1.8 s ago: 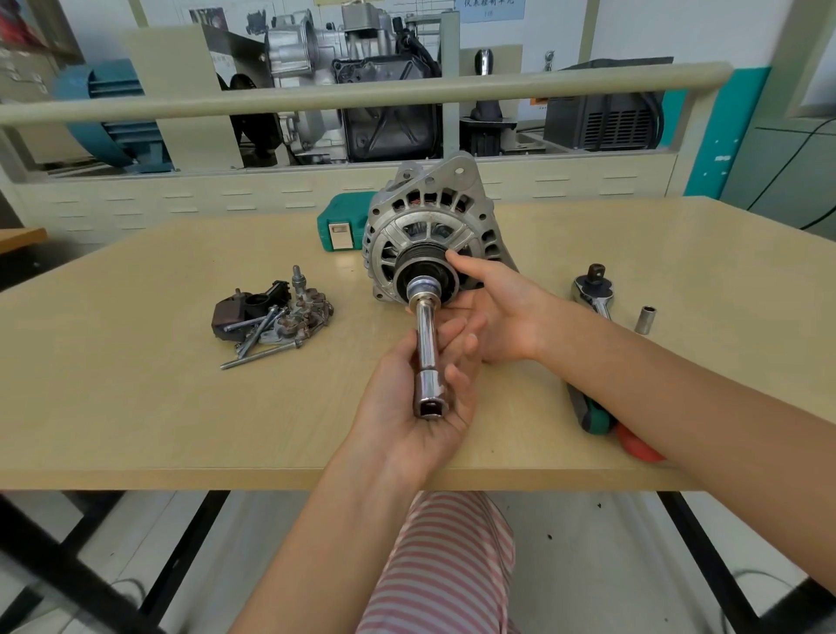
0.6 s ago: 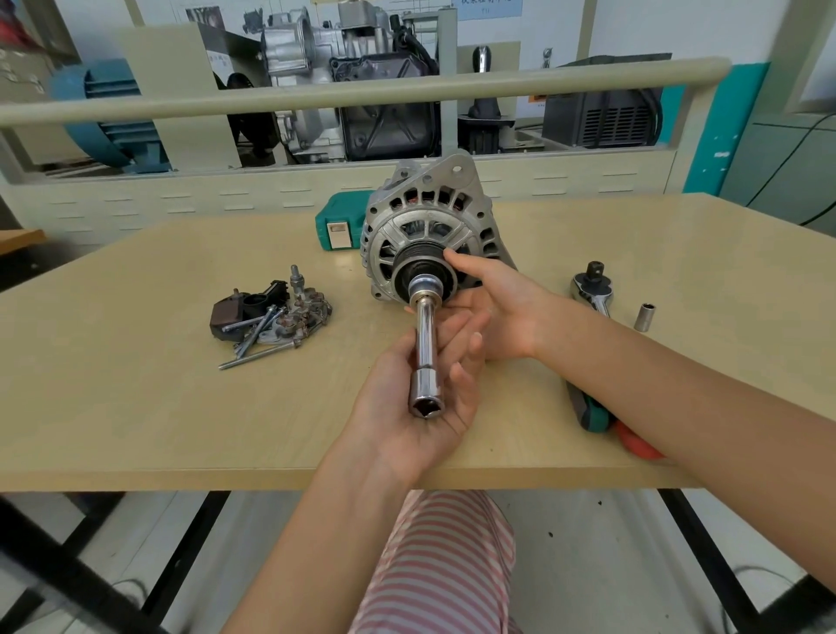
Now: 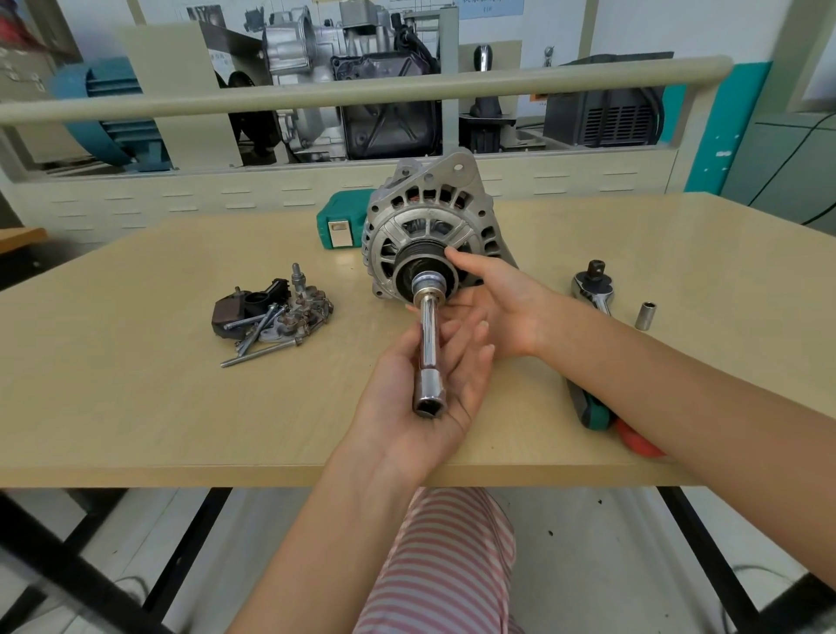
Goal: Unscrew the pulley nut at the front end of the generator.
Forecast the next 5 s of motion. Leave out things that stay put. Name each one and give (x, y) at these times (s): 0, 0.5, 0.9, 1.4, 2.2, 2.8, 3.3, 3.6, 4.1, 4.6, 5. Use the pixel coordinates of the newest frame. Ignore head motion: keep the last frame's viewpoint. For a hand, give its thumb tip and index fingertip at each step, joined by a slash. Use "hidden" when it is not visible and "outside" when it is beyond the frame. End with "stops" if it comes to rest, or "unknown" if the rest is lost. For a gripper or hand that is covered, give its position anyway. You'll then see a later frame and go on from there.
left hand: (434, 314)/(472, 318) (440, 311)/(473, 312) (449, 306)/(469, 318) (436, 310)/(475, 309) (454, 317)/(473, 324) (435, 310)/(468, 321) (435, 321)/(482, 315) (462, 320)/(475, 320) (462, 317)/(473, 322) (433, 320)/(482, 317) (444, 313)/(482, 320)

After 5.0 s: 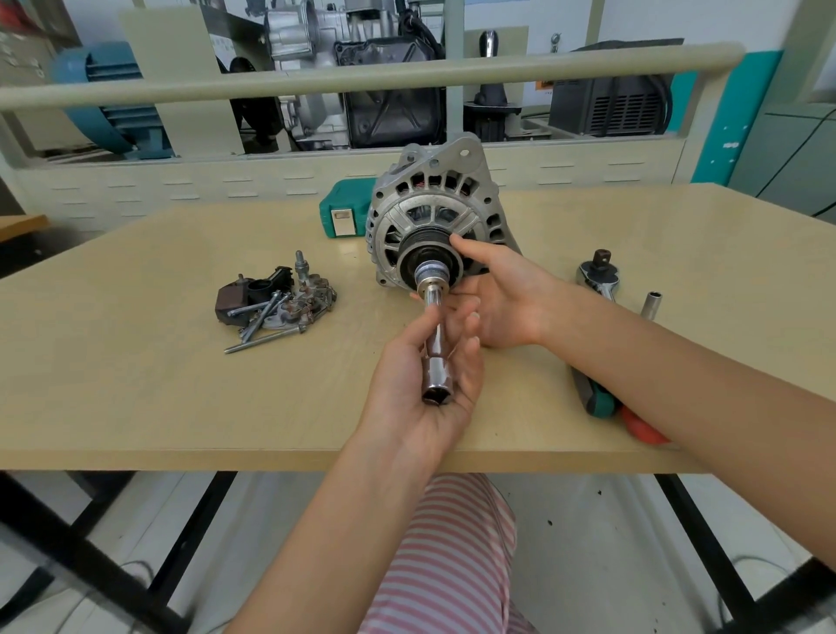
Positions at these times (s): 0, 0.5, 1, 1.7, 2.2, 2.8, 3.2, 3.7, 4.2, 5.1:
left hand: (449, 300)/(487, 307) (463, 301)/(480, 304) (440, 312)/(484, 305) (438, 312)/(479, 308) (438, 310)/(481, 313) (442, 305)/(484, 307) (456, 304)/(475, 308) (446, 309)/(483, 302) (452, 316)/(460, 317) (453, 315)/(460, 318)

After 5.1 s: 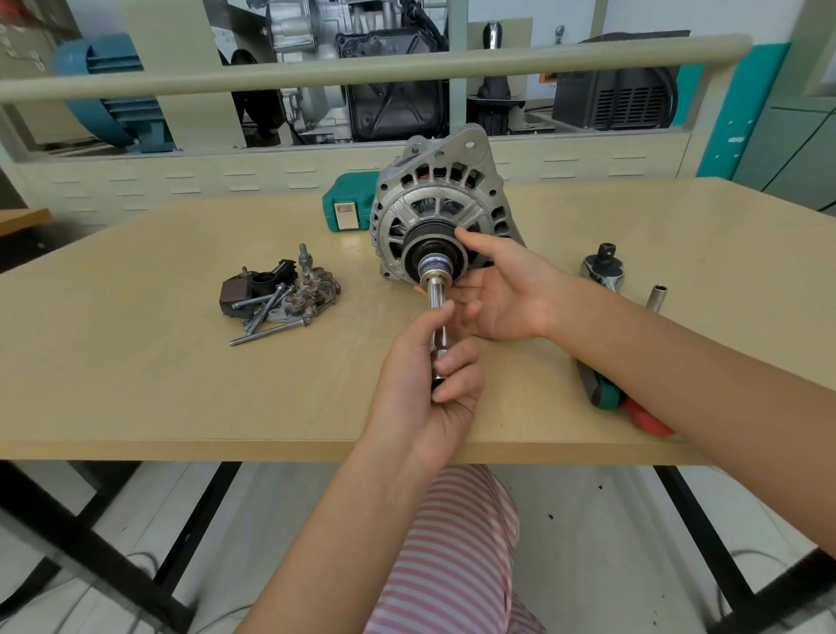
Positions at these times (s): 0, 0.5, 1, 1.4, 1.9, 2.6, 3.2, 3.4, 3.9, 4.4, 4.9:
chrome socket extension bar: (439, 335) (439, 336) (435, 337) (435, 336) (438, 337) (436, 337) (438, 332) (439, 339) (388, 342) (358, 310) (313, 277)
large chrome socket: (435, 267) (437, 267) (434, 268) (436, 267) (433, 268) (432, 268) (435, 267) (435, 269) (428, 274) (433, 310) (384, 264)
left hand: (458, 307)/(466, 311) (445, 307)/(475, 299) (440, 301)/(476, 303) (443, 298)/(477, 295) (457, 299)/(472, 302) (438, 302)/(482, 295) (448, 310)/(494, 300) (431, 296)/(488, 297) (414, 311)/(429, 306) (377, 322)/(415, 293) (321, 286)/(340, 267)
right hand: (443, 234)/(420, 285) (445, 233)/(419, 285) (444, 233)/(416, 285) (447, 232)/(419, 284) (445, 234)/(422, 283) (447, 232)/(417, 283) (445, 232)/(415, 285) (447, 231)/(419, 285) (446, 232)/(420, 278) (454, 263)/(403, 301) (438, 291)/(401, 303)

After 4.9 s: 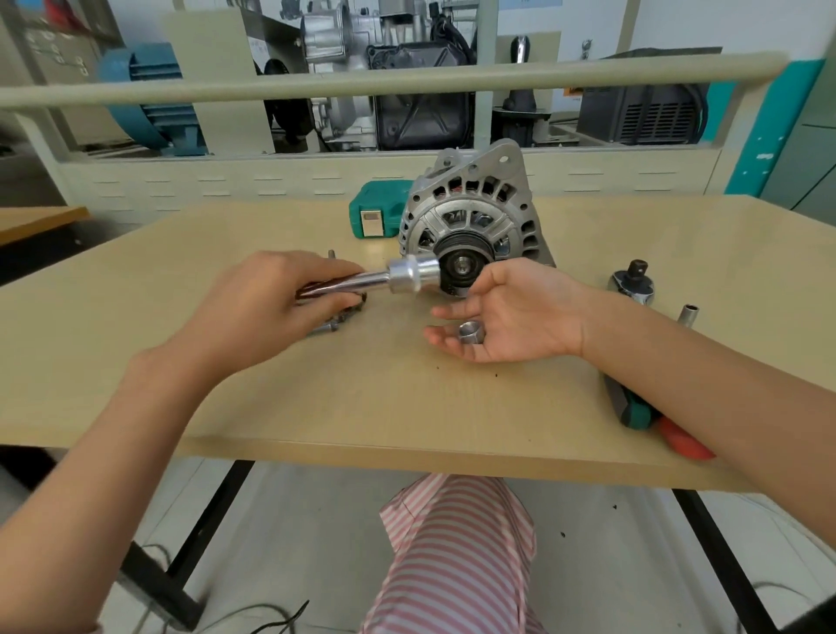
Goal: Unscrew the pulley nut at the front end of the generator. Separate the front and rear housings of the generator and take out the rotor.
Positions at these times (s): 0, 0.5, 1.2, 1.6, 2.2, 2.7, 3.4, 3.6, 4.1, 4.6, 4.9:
chrome socket extension bar: (345, 284) (271, 269) (377, 313) (463, 315) (441, 311) (457, 305) (494, 351) (532, 387) (594, 404) (587, 366) (587, 366)
large chrome socket: (414, 273) (295, 227) (420, 287) (497, 305) (495, 305) (521, 303) (618, 276) (628, 237) (606, 275) stops
silver hex pulley nut: (470, 332) (333, 338) (311, 337) (297, 336) stops
left hand: (352, 292)/(371, 274) (278, 272)/(296, 278) (376, 324)/(394, 319) (485, 317)/(485, 303) (482, 315)/(461, 324) (497, 316)/(456, 336) (524, 325)/(514, 341) (549, 318)/(537, 330) (588, 325)/(576, 337) (499, 246)/(427, 214) (493, 253)/(427, 214)
right hand: (466, 301)/(429, 312) (325, 350)/(323, 320) (410, 232)/(403, 309) (457, 294)/(466, 309) (456, 280)/(469, 301) (475, 274)/(471, 306) (575, 276)/(592, 281) (592, 242)/(592, 243) (576, 273)/(582, 267) (528, 189)/(547, 157) (510, 156)/(481, 195)

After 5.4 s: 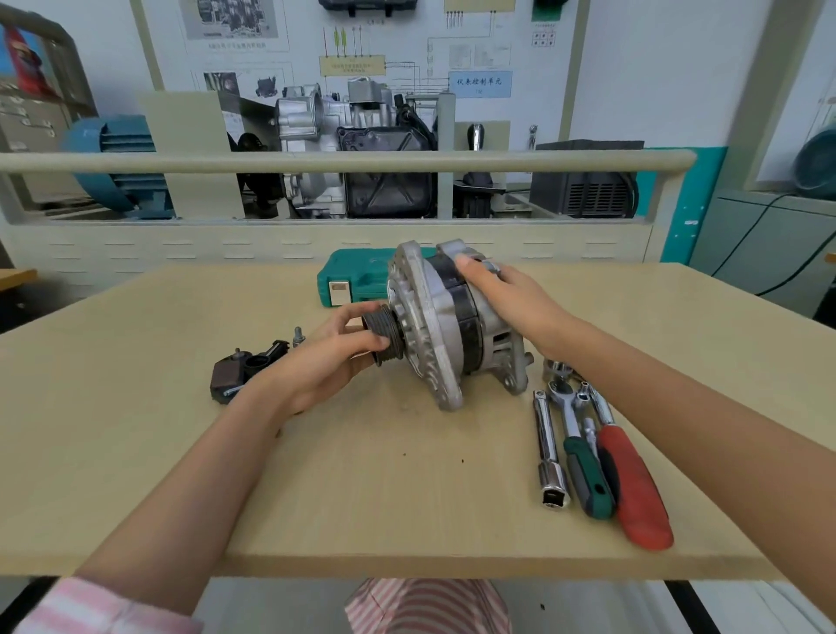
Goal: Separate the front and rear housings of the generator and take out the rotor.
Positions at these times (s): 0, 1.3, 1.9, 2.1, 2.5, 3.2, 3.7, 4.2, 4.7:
black ribbed pulley: (383, 333) (333, 393) (307, 371) (305, 369) (296, 373) stops
generator front housing with copper stator: (430, 324) (430, 324) (424, 323) (414, 322) (405, 309) (394, 249) (418, 389) (422, 373) (426, 392)
generator rear housing with rotor: (496, 324) (495, 329) (484, 327) (474, 329) (482, 332) (440, 344) (442, 322) (455, 308) (428, 301)
left hand: (386, 338)/(388, 308) (356, 394)/(355, 358) (326, 370)/(326, 336) (326, 374)/(322, 343) (459, 335)/(372, 287) (379, 311)/(376, 283) (391, 260)/(409, 320) (408, 247)/(374, 341) (367, 271)/(365, 343)
right hand: (457, 254)/(452, 273) (456, 254)/(458, 278) (457, 258)/(472, 275) (464, 270)/(481, 278) (513, 264)/(518, 281) (458, 276)/(450, 290) (464, 251)/(457, 327) (480, 258)/(478, 317) (447, 267)/(453, 285)

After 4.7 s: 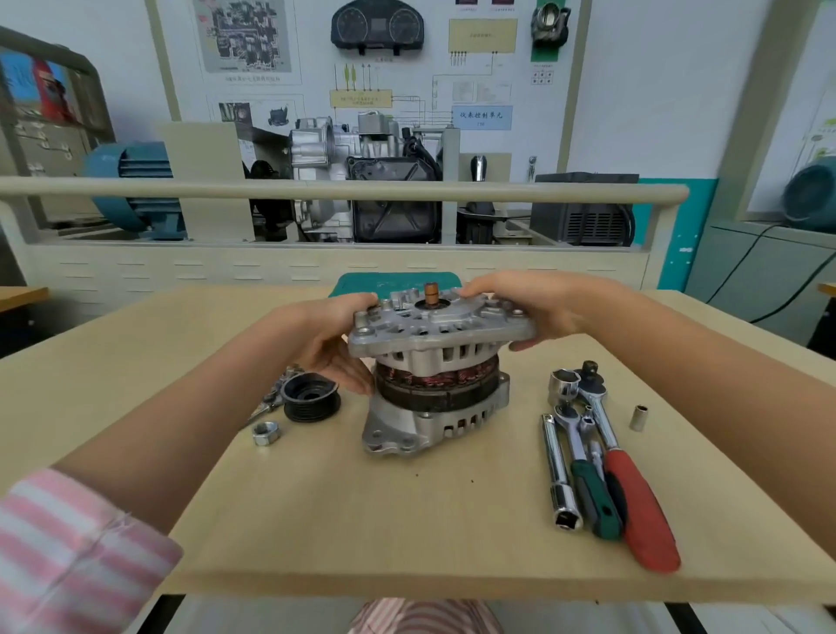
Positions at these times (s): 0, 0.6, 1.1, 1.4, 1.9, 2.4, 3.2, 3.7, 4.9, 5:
generator rear housing with rotor: (439, 327) (451, 326) (447, 333) (449, 326) (448, 293) (439, 276) (445, 240) (406, 271) (375, 322) (374, 321)
left hand: (381, 297)/(376, 367) (376, 291)/(414, 307) (361, 300)/(402, 304) (364, 292)/(402, 303) (374, 249)/(401, 248) (387, 217)/(418, 241) (402, 216)/(414, 249) (390, 269)/(386, 274) (347, 324)/(347, 328) (353, 325)/(357, 329)
right hand: (458, 295)/(462, 312) (522, 297)/(480, 311) (506, 285)/(480, 276) (507, 274)/(485, 269) (517, 224)/(478, 249) (476, 293)/(463, 226) (472, 191)/(469, 202) (433, 246)/(432, 266) (413, 314)/(407, 322) (413, 315)/(406, 318)

